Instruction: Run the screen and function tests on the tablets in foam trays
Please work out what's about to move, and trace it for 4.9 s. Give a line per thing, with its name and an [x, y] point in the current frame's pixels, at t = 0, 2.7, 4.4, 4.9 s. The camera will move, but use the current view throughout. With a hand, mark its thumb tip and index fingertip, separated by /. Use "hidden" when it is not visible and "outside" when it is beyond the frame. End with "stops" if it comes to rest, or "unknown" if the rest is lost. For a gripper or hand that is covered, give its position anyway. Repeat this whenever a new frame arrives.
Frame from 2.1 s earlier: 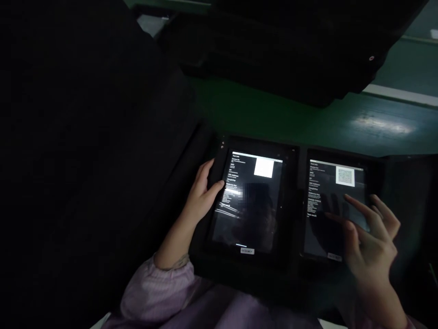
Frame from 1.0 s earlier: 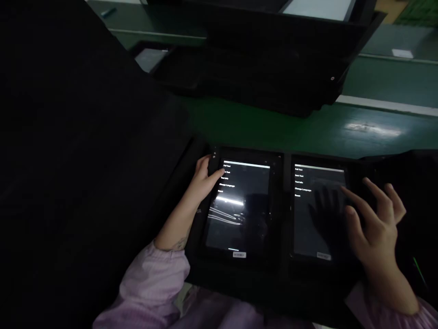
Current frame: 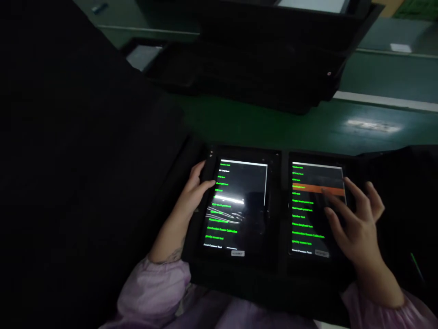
black foam tray with tablets: [281, 208] outside stops
black foam tray with tablets: hidden [282, 232] [275, 221] [272, 218]
left hand: [213, 179]/[208, 159] [175, 203]/[175, 178] [240, 148]/[235, 128] [181, 199]/[180, 196]
right hand: [324, 207]/[318, 192] [390, 273]/[392, 240] [350, 192]/[348, 182] [383, 235]/[379, 218]

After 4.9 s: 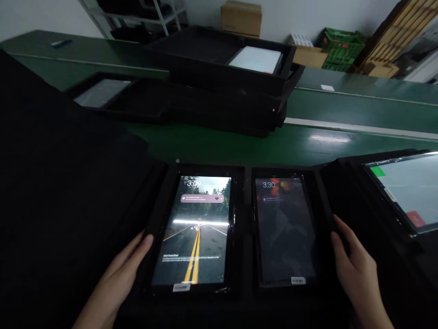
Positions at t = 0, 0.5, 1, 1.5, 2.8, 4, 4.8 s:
black foam tray with tablets: [245, 233] [249, 232] [252, 231] [255, 225] stops
left hand: [150, 230]/[149, 227] [159, 239]/[163, 218] [178, 201]/[164, 187] [181, 198]/[173, 187] [193, 234]/[155, 207] [180, 256]/[162, 216] [171, 217]/[163, 207]
right hand: [333, 231]/[332, 216] [334, 227]/[338, 216] [316, 242]/[305, 231] [324, 231]/[315, 219] [316, 267]/[300, 268] [300, 269]/[283, 264] [327, 217]/[313, 212]

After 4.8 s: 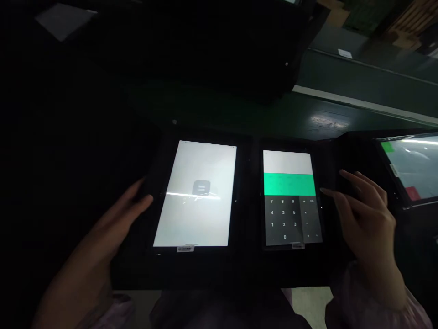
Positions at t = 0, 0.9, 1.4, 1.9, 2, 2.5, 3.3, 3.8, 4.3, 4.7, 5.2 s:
left hand: [153, 188]/[145, 178] [141, 171]/[155, 169] [140, 172]/[154, 168] [143, 171]/[152, 173] [144, 171]/[151, 174] [143, 170]/[152, 171] [141, 167]/[169, 163] [165, 174]/[169, 152] [185, 191]/[170, 151] [173, 187]/[171, 155] [174, 183]/[175, 159]
right hand: [330, 196]/[315, 191] [317, 188]/[305, 188] [295, 207]/[283, 209] [320, 191]/[306, 190] [321, 190]/[308, 187] [316, 189]/[303, 186] [225, 191]/[218, 182] [232, 190]/[223, 184] [216, 200]/[206, 195] [230, 190]/[222, 185] [238, 188]/[229, 182]

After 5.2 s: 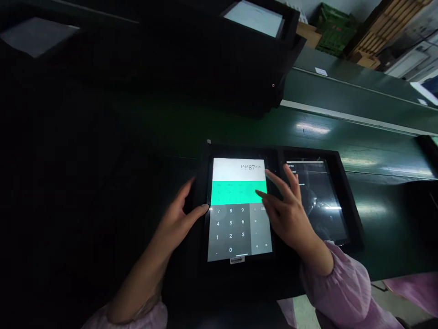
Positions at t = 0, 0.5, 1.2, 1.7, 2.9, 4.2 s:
black foam tray with tablets: [281, 207] [288, 209] [288, 211] [289, 211] [294, 209] [290, 211]
left hand: [211, 198]/[200, 175] [217, 193]/[205, 174] [236, 171]/[221, 156] [224, 170]/[215, 158] [233, 177]/[215, 156] [226, 165]/[214, 152]
right hand: [271, 198]/[259, 193] [358, 207]/[344, 219] [349, 195]/[333, 184] [345, 198]/[327, 196] [352, 200]/[331, 203] [333, 191]/[320, 191]

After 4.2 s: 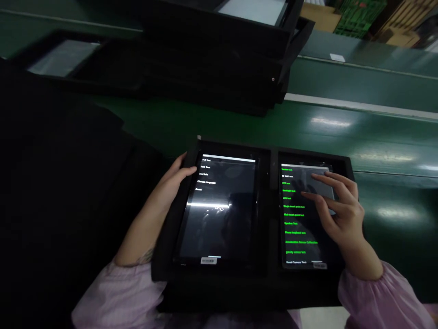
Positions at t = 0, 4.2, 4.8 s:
black foam tray with tablets: [270, 214] [399, 202] [399, 202]
black foam tray with tablets: hidden [261, 244] [249, 212]
black tablet: hidden [203, 241] [208, 217]
right hand: [315, 194]/[301, 194] [371, 234]/[363, 199] [311, 191]/[307, 189]

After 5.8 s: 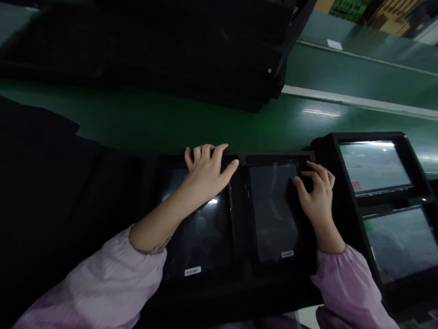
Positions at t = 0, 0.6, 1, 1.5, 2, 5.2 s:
black foam tray with tablets: [242, 215] [240, 216] [239, 213] [242, 209] [245, 206] hidden
black tablet: [198, 224] [195, 223] [195, 220] [196, 214] [197, 209] hidden
left hand: [229, 162]/[224, 148] [134, 212]/[145, 189] [153, 226]/[136, 197] [150, 206]/[146, 188] [155, 217]/[148, 197] unknown
right hand: [296, 178]/[297, 176] [315, 216]/[307, 220] [316, 226]/[307, 225] [299, 224]/[290, 220] [311, 212]/[305, 198] [176, 125]/[160, 124]

